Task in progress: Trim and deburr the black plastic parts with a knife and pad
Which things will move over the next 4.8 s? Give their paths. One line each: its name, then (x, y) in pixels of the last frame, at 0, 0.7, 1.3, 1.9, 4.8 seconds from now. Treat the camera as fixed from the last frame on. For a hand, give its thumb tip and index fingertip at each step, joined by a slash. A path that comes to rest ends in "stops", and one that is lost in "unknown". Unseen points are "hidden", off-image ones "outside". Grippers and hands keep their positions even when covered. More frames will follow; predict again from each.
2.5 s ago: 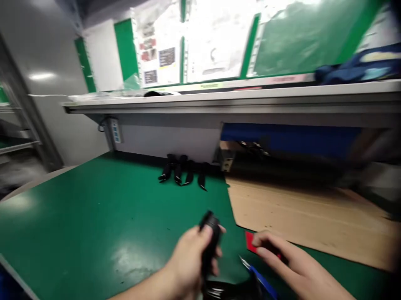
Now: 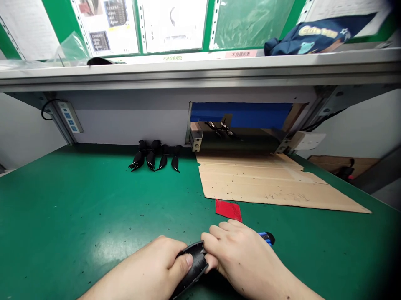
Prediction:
blue utility knife: (263, 238) (259, 230) (255, 222) (256, 229) hidden
pair of curved black plastic parts: (190, 267) (191, 260) (186, 244) (190, 248) hidden
left hand: (196, 253)/(196, 274) (193, 245)/(195, 260) (192, 224)/(194, 232) (194, 233)/(192, 244) unknown
right hand: (205, 247)/(216, 254) (218, 229)/(217, 242) (198, 248)/(211, 239) (199, 244)/(209, 248) outside

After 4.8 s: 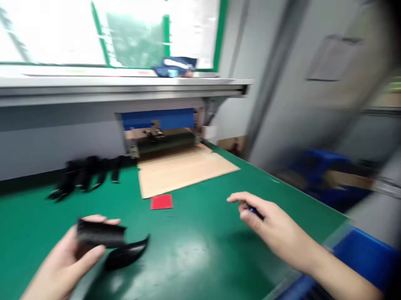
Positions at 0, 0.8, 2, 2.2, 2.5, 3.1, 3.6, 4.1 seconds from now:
blue utility knife: (254, 211) (142, 198) (124, 219) (158, 204) (144, 218) (111, 225) (142, 203) hidden
curved black plastic part: hidden (74, 238) (74, 230) (74, 231) (84, 234) (47, 240) (41, 245) (41, 245)
curved black plastic part: (127, 254) (127, 254) (127, 254) (127, 254) (124, 263) (96, 235) (96, 240) (98, 237)
right hand: (237, 212)/(227, 200) (99, 238)/(125, 228) (111, 236)/(123, 228) (137, 260)/(136, 241) (135, 230)/(126, 240) (97, 244)/(112, 226) (92, 251)/(124, 235) (97, 240)/(118, 232)

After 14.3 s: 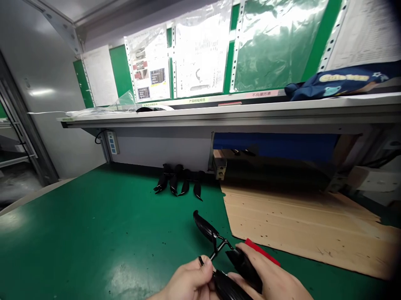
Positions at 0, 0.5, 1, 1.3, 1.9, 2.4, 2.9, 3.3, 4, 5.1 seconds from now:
blue utility knife: hidden hidden hidden hidden hidden hidden (240, 297) (254, 291) outside (306, 293)
black plastic sprue: (217, 249) (177, 252) (149, 274) (148, 220) (97, 235) (24, 191) hidden hidden hidden hidden
pair of curved black plastic parts: (229, 288) (168, 277) (179, 284) (199, 243) hidden hidden (216, 283) (203, 265) (209, 281) outside
curved black plastic part: (206, 226) (213, 226) (220, 282) hidden hidden hidden hidden outside outside hidden
curved black plastic part: hidden (218, 284) (218, 284) hidden hidden hidden hidden hidden (266, 274) (271, 273)
left hand: (212, 261)/(211, 273) (184, 223)/(174, 241) (191, 234)/(183, 255) (179, 219)/(182, 231) (170, 211)/(185, 218) (178, 216)/(176, 206) (218, 280)/(224, 278) (198, 242)/(207, 238) (208, 257)/(215, 286) outside

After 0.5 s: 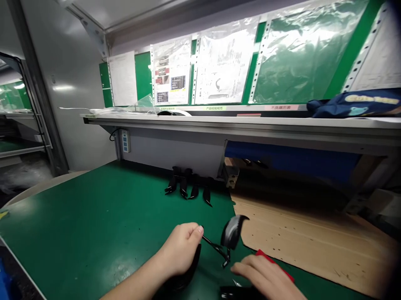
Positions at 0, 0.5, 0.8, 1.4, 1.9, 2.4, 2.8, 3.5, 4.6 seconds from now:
blue utility knife: hidden hidden hidden hidden hidden outside (270, 299) outside outside
black plastic sprue: (216, 247) (202, 260) (188, 216) (152, 222) (64, 178) hidden hidden hidden hidden
pair of curved black plastic parts: (187, 273) (198, 281) (215, 246) hidden hidden (235, 285) (218, 268) (227, 283) outside
curved black plastic part: (232, 231) (240, 284) hidden hidden hidden hidden outside outside hidden
curved black plastic part: (238, 292) (238, 292) hidden hidden hidden hidden hidden (280, 286) (293, 282)
left hand: (202, 225)/(192, 240) (210, 236)/(201, 255) (196, 221)/(198, 232) (191, 212)/(201, 220) (199, 217)/(193, 208) (239, 282)/(241, 283) (215, 245)/(221, 242) (226, 260)/(232, 288) outside

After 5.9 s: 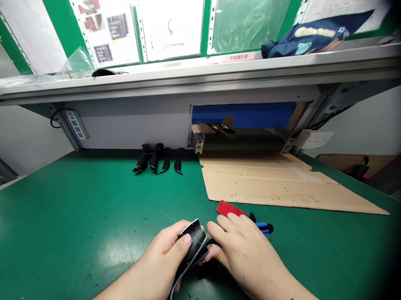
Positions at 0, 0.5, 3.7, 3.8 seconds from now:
blue utility knife: (261, 227) hidden hidden (398, 289)
pair of curved black plastic parts: (190, 253) (198, 249) hidden hidden
right hand: (203, 243)/(219, 243) (217, 248)/(231, 268) outside outside/(328, 253)

